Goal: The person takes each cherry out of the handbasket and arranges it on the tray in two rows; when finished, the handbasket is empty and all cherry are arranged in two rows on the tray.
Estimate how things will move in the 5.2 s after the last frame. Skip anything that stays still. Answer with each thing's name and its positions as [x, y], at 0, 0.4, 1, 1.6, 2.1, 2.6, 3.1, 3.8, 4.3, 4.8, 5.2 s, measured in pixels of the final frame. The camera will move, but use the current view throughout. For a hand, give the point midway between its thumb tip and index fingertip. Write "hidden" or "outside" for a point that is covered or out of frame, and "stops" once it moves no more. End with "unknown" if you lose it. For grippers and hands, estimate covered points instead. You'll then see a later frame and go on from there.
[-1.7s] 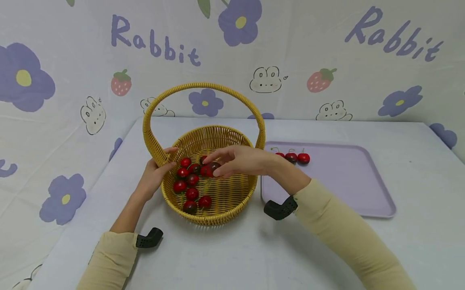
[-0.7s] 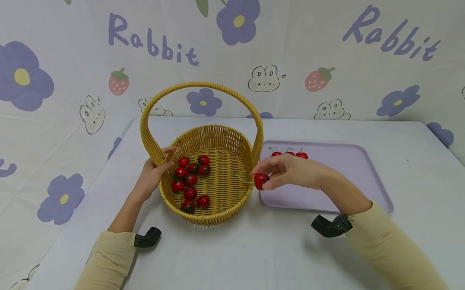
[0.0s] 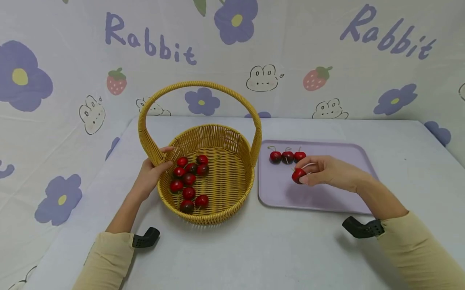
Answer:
dark red cherry: [299, 176] [314, 165] [315, 160] [312, 157] stops
right hand: [296, 173] [309, 162] [310, 156] [308, 152] [310, 152] [309, 153] [312, 151] [317, 144] [301, 148] [277, 156] [253, 162]

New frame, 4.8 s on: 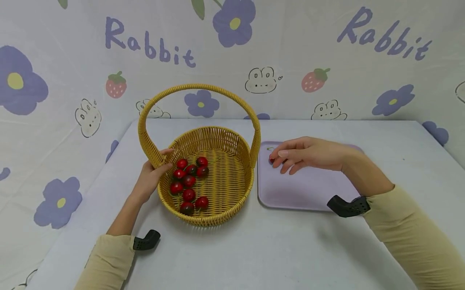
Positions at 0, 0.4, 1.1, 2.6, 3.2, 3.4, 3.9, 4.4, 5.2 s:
red cherry: [202, 203] [202, 203] [202, 203] [201, 210] [208, 194] [214, 188] [234, 180] [259, 177] [312, 168]
right hand: [276, 157] [252, 163] [219, 177] [207, 207] [212, 191] [218, 185] [237, 179] [259, 176] [309, 167]

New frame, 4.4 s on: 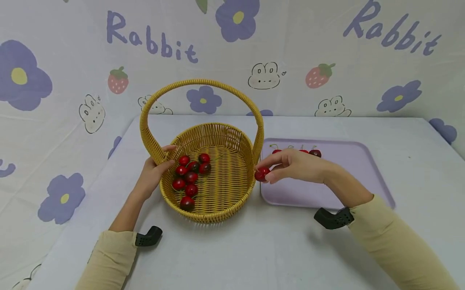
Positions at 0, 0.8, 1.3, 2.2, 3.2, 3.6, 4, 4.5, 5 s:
red cherry: [262, 174] [317, 166] [325, 162] [329, 159] stops
right hand: [262, 172] [313, 164] [320, 161] [324, 154] [323, 149] [322, 151] [321, 152] [324, 150] [330, 144]

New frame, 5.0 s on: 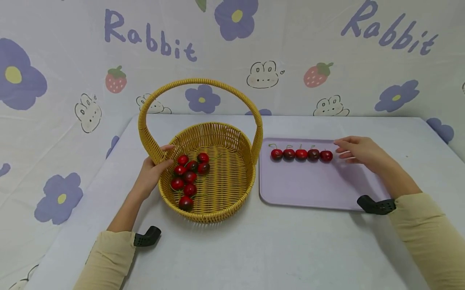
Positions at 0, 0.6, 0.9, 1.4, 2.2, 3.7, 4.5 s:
right hand: [328, 143] [313, 149] [298, 155] [271, 164] [233, 165] [196, 180] [191, 189]

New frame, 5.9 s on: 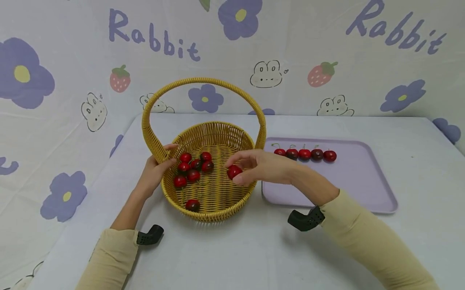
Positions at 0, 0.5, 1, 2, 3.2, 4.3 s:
red cherry: [235, 172] [267, 175] [299, 169] [336, 158] [344, 158] [344, 156]
right hand: [235, 172] [267, 170] [296, 167] [331, 155] [338, 153] [335, 153]

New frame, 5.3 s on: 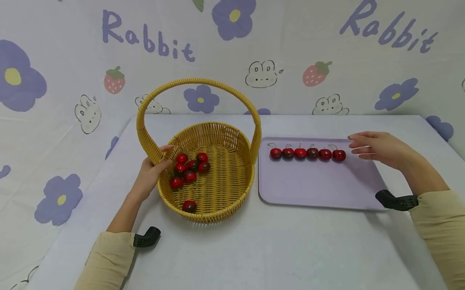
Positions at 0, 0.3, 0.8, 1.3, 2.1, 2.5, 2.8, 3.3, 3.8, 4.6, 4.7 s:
red and black cherry: [189, 207] [189, 207] [189, 207] [189, 207] [189, 207] [189, 207] [189, 207] [189, 207] [188, 205] [197, 199] [202, 195]
right hand: [343, 138] [340, 134] [320, 136] [297, 142] [246, 160] [221, 170] [210, 175] [197, 190] [192, 198] [199, 189] [203, 187]

